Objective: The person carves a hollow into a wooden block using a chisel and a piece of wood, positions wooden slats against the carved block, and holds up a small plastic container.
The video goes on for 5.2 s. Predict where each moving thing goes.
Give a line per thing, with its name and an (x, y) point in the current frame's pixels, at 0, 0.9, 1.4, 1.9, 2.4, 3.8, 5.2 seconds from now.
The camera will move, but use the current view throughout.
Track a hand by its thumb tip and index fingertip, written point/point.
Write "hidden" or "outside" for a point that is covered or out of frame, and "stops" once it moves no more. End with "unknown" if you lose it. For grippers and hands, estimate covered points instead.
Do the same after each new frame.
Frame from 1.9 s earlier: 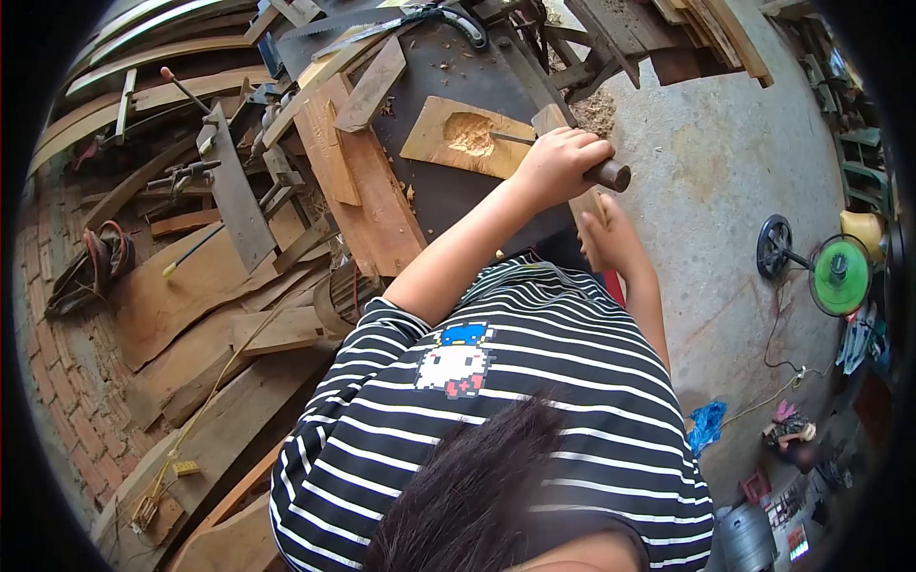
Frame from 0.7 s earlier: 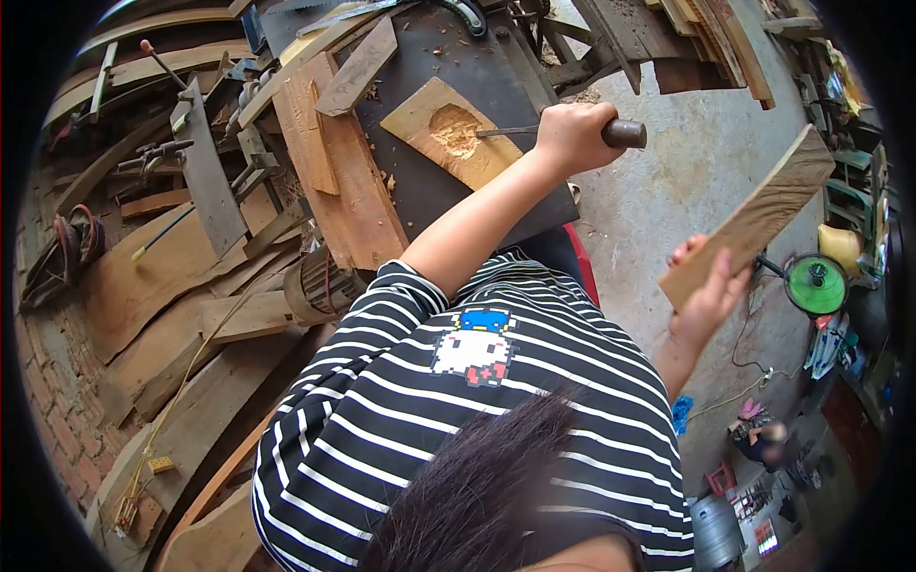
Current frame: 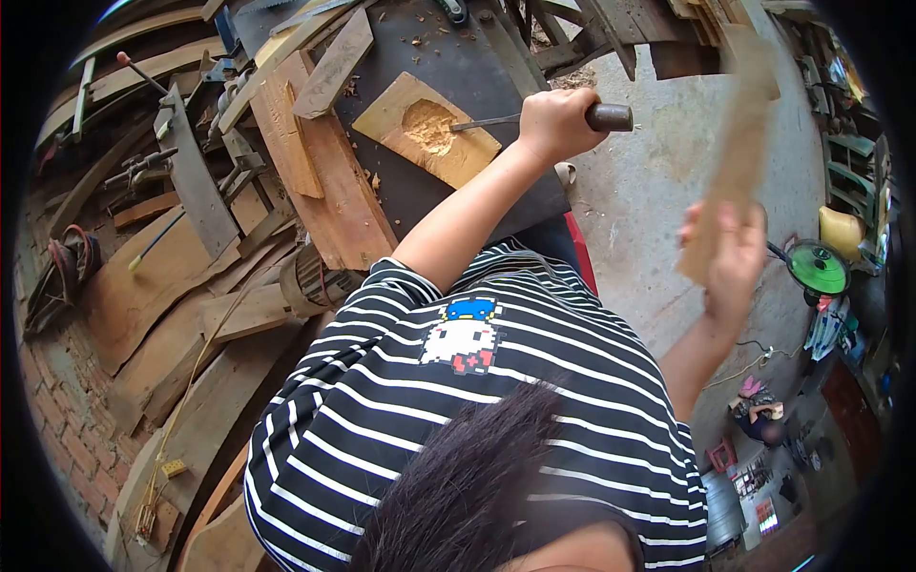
chisel with dark wooden handle: (547, 119) (530, 115) (523, 141) (418, 141) (392, 134) (384, 127) (521, 167)
flat wooden slat mallet: (736, 154) (753, 198) (653, 167) (633, 200) (623, 206) (599, 202) (620, 196)
wooden block with carved hollow: (428, 132) (428, 132) (428, 132) (428, 132) (428, 132) (417, 152) (394, 157)
left hand: (604, 124)/(594, 106) (585, 121)/(575, 99) (575, 165)/(572, 139) (435, 139)/(416, 130) (412, 128)/(389, 119) (415, 126)/(372, 89) (567, 193)/(562, 169)
right hand: (710, 199)/(702, 195) (735, 227)/(728, 217) (638, 225)/(634, 215) (618, 242)/(614, 237) (608, 245)/(604, 240) (589, 238)/(587, 239) (608, 237)/(609, 227)

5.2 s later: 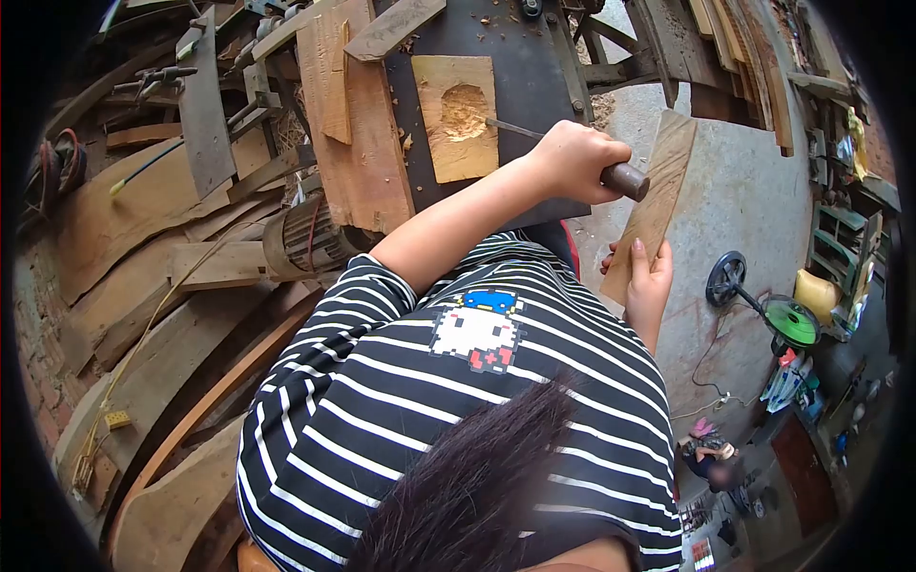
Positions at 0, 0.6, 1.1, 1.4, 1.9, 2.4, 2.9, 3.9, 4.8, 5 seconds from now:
chisel with dark wooden handle: (572, 157) (571, 141) (572, 139) (567, 131) (563, 127) (550, 126) (591, 144) (596, 154) (583, 133) (585, 129)
flat wooden slat mallet: (654, 204) (759, 232) (772, 313) (736, 208) (765, 285) (636, 154) (729, 233) (718, 220) (660, 183) (722, 202)
left hand: (610, 191)/(611, 168) (620, 168)/(609, 147) (617, 163)/(610, 144) (609, 154)/(614, 131) (607, 152)/(607, 126) (591, 152)/(595, 129) (626, 169)/(625, 144) (634, 183)/(629, 164) (622, 162)/(622, 137) (622, 153)/(619, 130)
right hand: (638, 239)/(637, 232) (704, 271)/(717, 247) (729, 290)/(734, 268) (695, 249)/(695, 235) (726, 268)/(721, 253) (638, 233)/(632, 220) (699, 262)/(695, 255) (690, 255)/(688, 247) (643, 244)/(647, 231) (693, 247)/(694, 237)

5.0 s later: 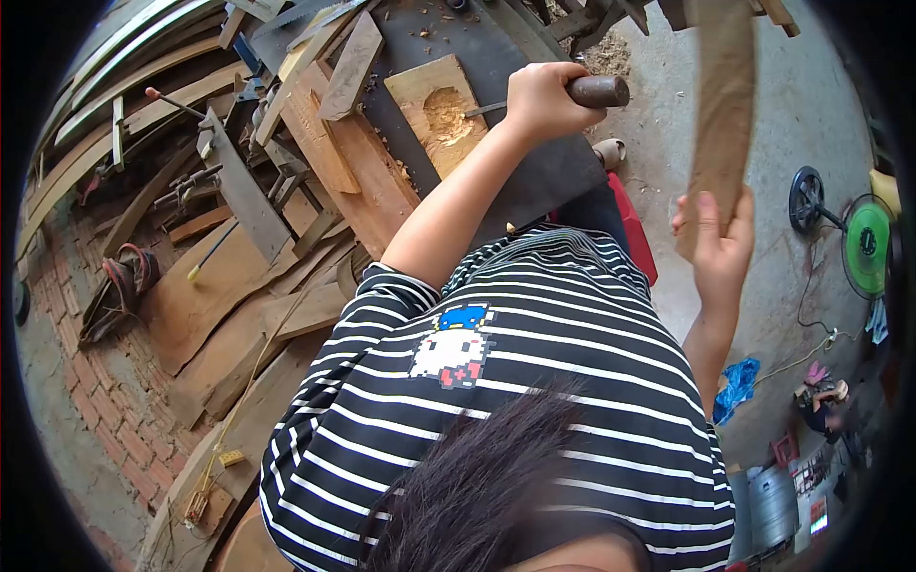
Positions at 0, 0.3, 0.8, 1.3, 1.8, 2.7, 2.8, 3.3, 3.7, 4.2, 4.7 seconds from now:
chisel with dark wooden handle: (547, 99) (436, 47) (441, 106) (442, 111) (428, 118) (449, 120) (449, 120) (445, 119) (437, 116) (386, 153) (464, 156)
flat wooden slat mallet: (723, 122) (721, 143) (682, 153) (670, 162) (670, 166) (652, 170) (652, 171) (652, 176) (651, 178) (633, 171) (607, 160)
left hand: (597, 107)/(584, 83) (463, 38)/(457, 42) (470, 111)/(443, 104) (462, 120)/(447, 111) (450, 117)/(430, 109) (467, 119)/(436, 108) (466, 119)/(436, 108) (461, 117)/(436, 107) (460, 116)/(434, 107) (409, 119)/(396, 127) (468, 160)/(466, 143)
right hand: (703, 192)/(706, 177) (703, 201)/(702, 195) (673, 212)/(671, 206) (664, 217)/(664, 214) (662, 221)/(663, 218) (648, 222)/(650, 221) (649, 223)/(651, 223) (648, 226)/(650, 228) (648, 227)/(651, 228) (637, 220)/(643, 217) (618, 211)/(623, 209)

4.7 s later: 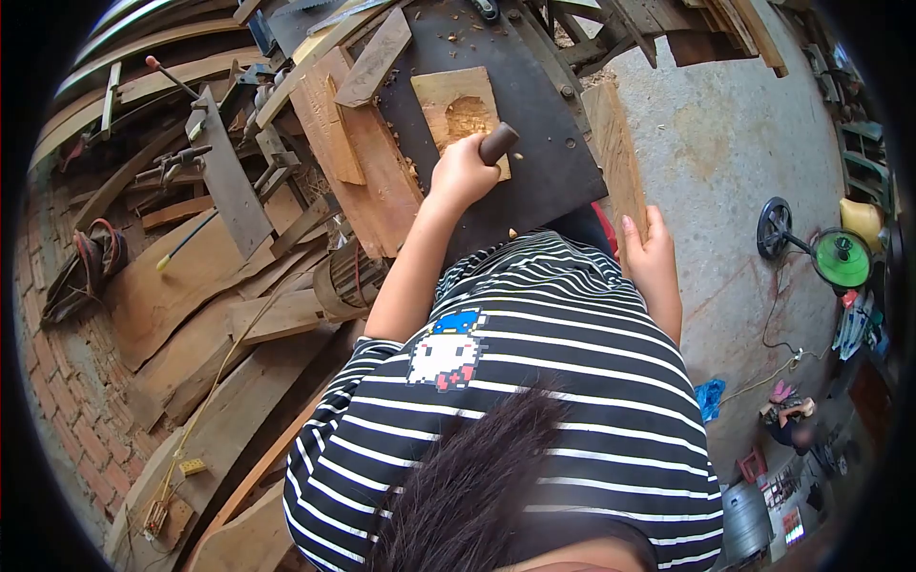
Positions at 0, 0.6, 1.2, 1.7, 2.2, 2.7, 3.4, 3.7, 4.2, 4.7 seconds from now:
chisel with dark wooden handle: (481, 157) (428, 102) (432, 130) (451, 182) (560, 178) (561, 159) (561, 126) (563, 120) (557, 117) (548, 118)
flat wooden slat mallet: (618, 172) (598, 186) (590, 188) (607, 185) (612, 160) (638, 175) (655, 147) (655, 131) (695, 139) (767, 161)
left hand: (485, 161)/(483, 146) (464, 109)/(423, 80) (448, 127)/(428, 106) (476, 174)/(483, 142) (597, 202)/(604, 185) (601, 186)/(601, 168) (620, 130)/(609, 118) (616, 122)/(606, 111) (603, 119)/(596, 105) (597, 117)/(589, 104)
right hand: (626, 217)/(629, 217) (617, 232)/(623, 229) (611, 235)/(615, 230) (621, 228)/(624, 226) (628, 219)/(629, 216) (645, 217)/(645, 215) (681, 204)/(672, 200) (672, 174)/(670, 171) (698, 172)/(693, 169) (723, 166)/(716, 168)

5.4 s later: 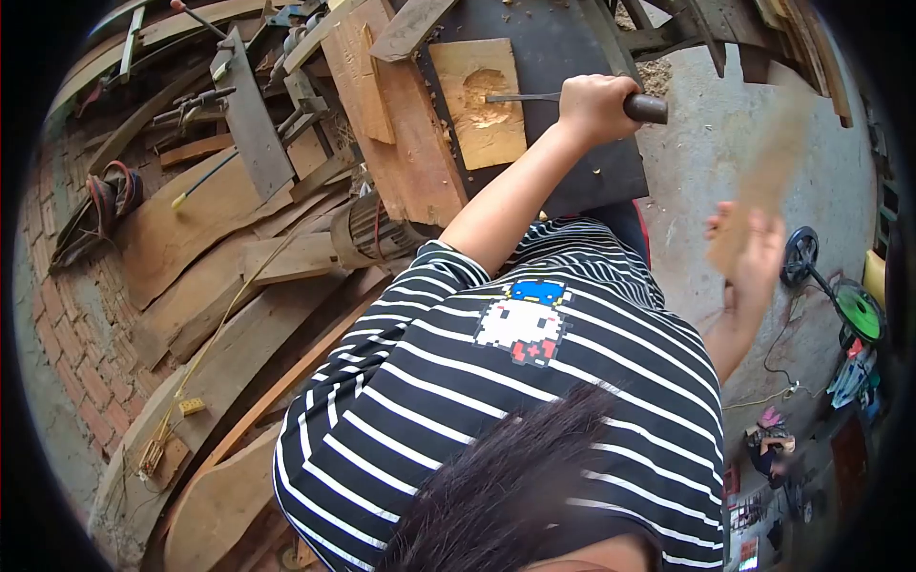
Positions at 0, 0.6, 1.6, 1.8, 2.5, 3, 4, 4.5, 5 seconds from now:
chisel with dark wooden handle: (581, 102) (562, 98) (602, 101) (601, 101) (584, 98) (578, 94) (471, 65) (515, 83) (499, 81)
flat wooden slat mallet: (763, 174) (647, 145) (770, 176) (765, 180) (727, 162) (680, 154) (670, 181) (602, 194) (604, 198)
left hand: (639, 113)/(633, 98) (627, 116)/(623, 99) (654, 114)/(652, 101) (652, 112)/(649, 101) (636, 111)/(634, 98) (629, 106)/(627, 91) (499, 28)/(485, 33) (548, 96)/(501, 75) (516, 89)/(505, 77)
right hand: (745, 201)/(739, 195) (680, 184)/(673, 180) (765, 205)/(753, 204) (754, 196)/(744, 196) (709, 199)/(705, 195) (680, 191)/(672, 194) (681, 233)/(677, 229) (621, 244)/(633, 241) (624, 245)/(634, 242)

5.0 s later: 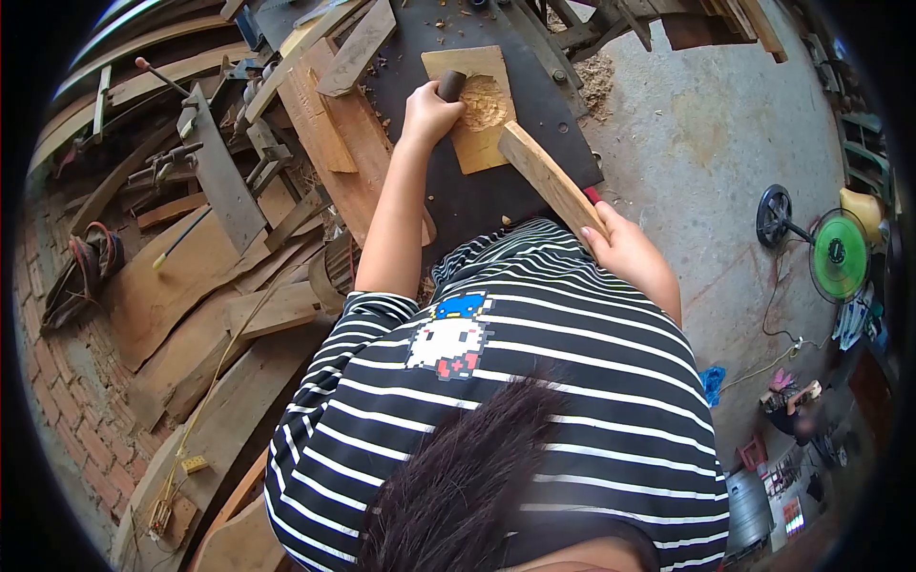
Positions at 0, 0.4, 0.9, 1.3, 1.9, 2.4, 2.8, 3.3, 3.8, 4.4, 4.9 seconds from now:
chisel with dark wooden handle: (442, 100) (462, 102) (452, 94) (479, 110) (422, 137) (428, 88) (433, 88) (445, 149) (451, 165) (596, 164) (565, 184)
flat wooden slat mallet: (557, 187) (555, 184) (557, 186) (553, 186) (553, 186) (554, 186) (559, 185) (576, 148) (614, 130) (588, 117) (606, 152)
wooden block with carved hollow: (474, 109) (474, 109) (474, 109) (474, 109) (474, 109) (474, 114) (479, 115) (500, 122) (504, 118) (495, 119) (495, 119)
left hand: (459, 104)/(448, 96) (478, 103)/(458, 89) (470, 104)/(453, 86) (486, 115)/(476, 94) (441, 121)/(432, 120) (468, 105)/(420, 62) (474, 107)/(423, 68) (467, 144)/(442, 145) (475, 161)/(449, 157) (627, 200)/(640, 184) (598, 224)/(606, 210)
right hand: (585, 228)/(596, 223) (586, 226)/(598, 223) (584, 228)/(597, 225) (582, 231)/(595, 227) (582, 232)/(595, 228) (584, 230)/(595, 226) (589, 230)/(596, 223) (595, 199)/(601, 189) (616, 162)/(620, 151) (601, 184)/(604, 159) (612, 205)/(614, 211)

